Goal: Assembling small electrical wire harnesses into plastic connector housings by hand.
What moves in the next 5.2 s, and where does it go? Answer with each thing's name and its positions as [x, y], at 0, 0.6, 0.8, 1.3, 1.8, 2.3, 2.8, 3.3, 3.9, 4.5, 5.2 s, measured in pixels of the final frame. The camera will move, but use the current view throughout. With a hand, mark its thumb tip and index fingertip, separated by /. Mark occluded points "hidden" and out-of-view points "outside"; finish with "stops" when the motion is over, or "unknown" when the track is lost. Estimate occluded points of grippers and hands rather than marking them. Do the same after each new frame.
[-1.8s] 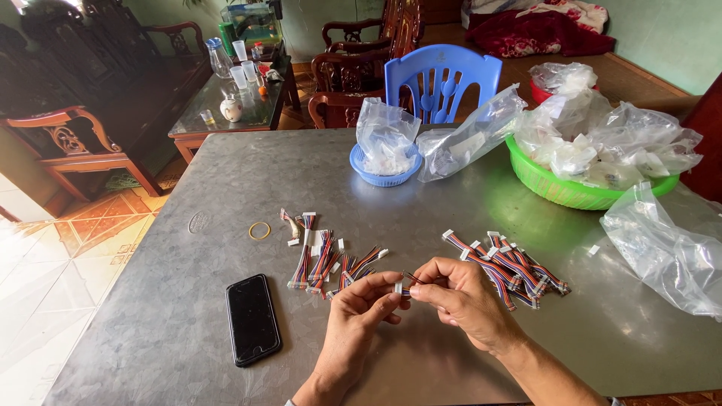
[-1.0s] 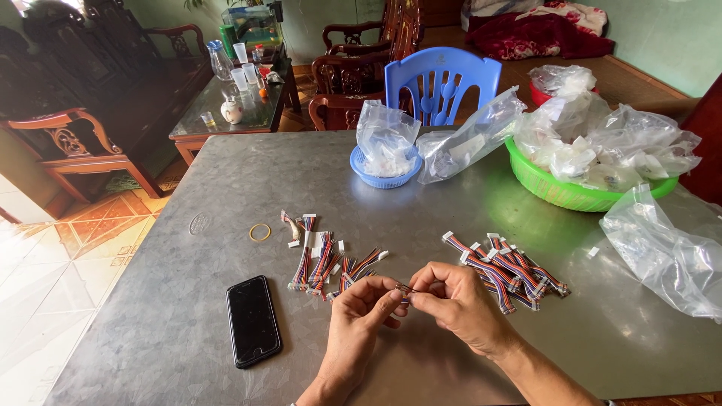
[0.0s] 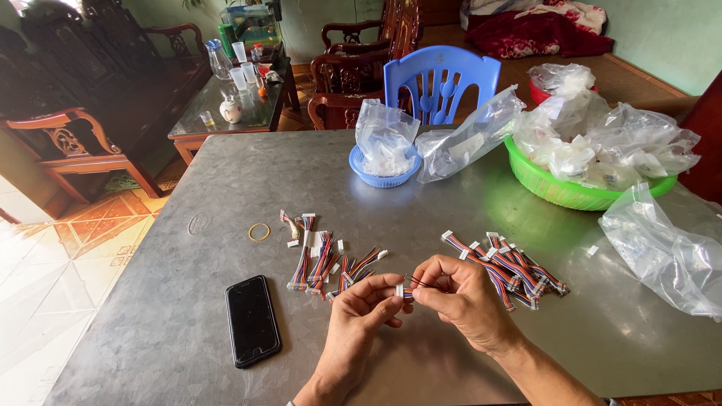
left hand: [402, 299]/[403, 281] [401, 300]/[403, 285] [400, 301]/[402, 285] [400, 292]/[401, 296] [404, 300]/[403, 283] [404, 299]/[404, 283] [402, 299]/[403, 285] [402, 294]/[401, 294] [403, 300]/[405, 282] stops

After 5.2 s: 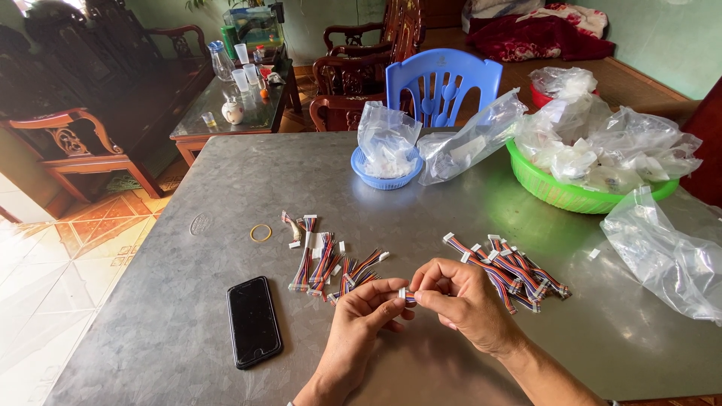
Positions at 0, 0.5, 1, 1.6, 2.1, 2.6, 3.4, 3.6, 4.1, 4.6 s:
multicolored wire harness with white connectors: [412, 295] [410, 296] [415, 286] [439, 269] [457, 273] [457, 273] [457, 273] [457, 273] [457, 273] hidden
multicolored wire harness with loose ends: [368, 266] [368, 266] [368, 266] [368, 266] [372, 288] [367, 289] [401, 265] [404, 278] [414, 287] [417, 297]
left hand: [404, 300]/[407, 287] [402, 300]/[407, 288] [391, 296]/[390, 278] [359, 304]/[357, 271] [343, 301]/[352, 274] [340, 296]/[349, 274] [402, 296]/[400, 294] [400, 300]/[399, 304] [411, 311]/[413, 322] [414, 321]/[409, 334]
right hand: [414, 296]/[425, 303] [411, 296]/[422, 300] [411, 291]/[421, 299] [421, 274]/[431, 277] [389, 280]/[366, 278] [368, 293]/[373, 284] [405, 289]/[402, 286] [403, 292]/[399, 295] [404, 308]/[413, 312] [407, 291]/[420, 297]

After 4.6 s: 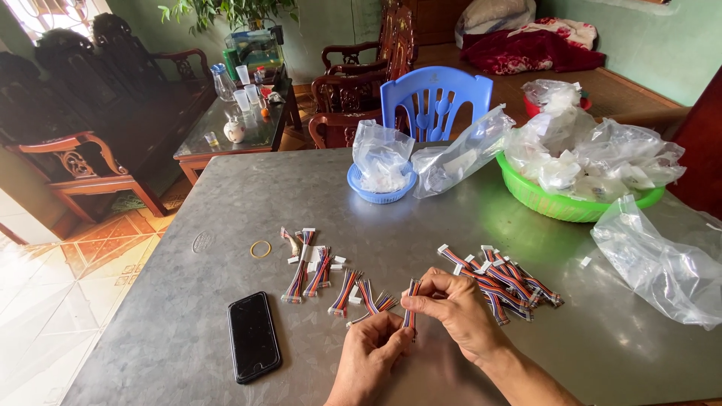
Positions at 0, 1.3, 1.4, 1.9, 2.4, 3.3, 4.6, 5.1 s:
multicolored wire harness with loose ends: [411, 307] [407, 297] [407, 297] [423, 298] [450, 282] [435, 286] [426, 304] [425, 305]
small white connector housing: [354, 300] [354, 300] [354, 300] [354, 300] [349, 313] hidden [396, 301] [398, 304]
left hand: [410, 331]/[405, 344] [403, 314]/[403, 322] [402, 314]/[403, 323] [405, 318]/[409, 322] [360, 307]/[362, 295] [373, 299]/[374, 295] [394, 307]/[397, 290] [397, 310]/[398, 295]
right hand: [402, 301]/[414, 307] [403, 306]/[410, 315] [404, 306]/[415, 317] [412, 293]/[411, 300] [435, 277]/[436, 281] [418, 295]/[421, 295] [416, 312]/[414, 314] [411, 312]/[413, 318]

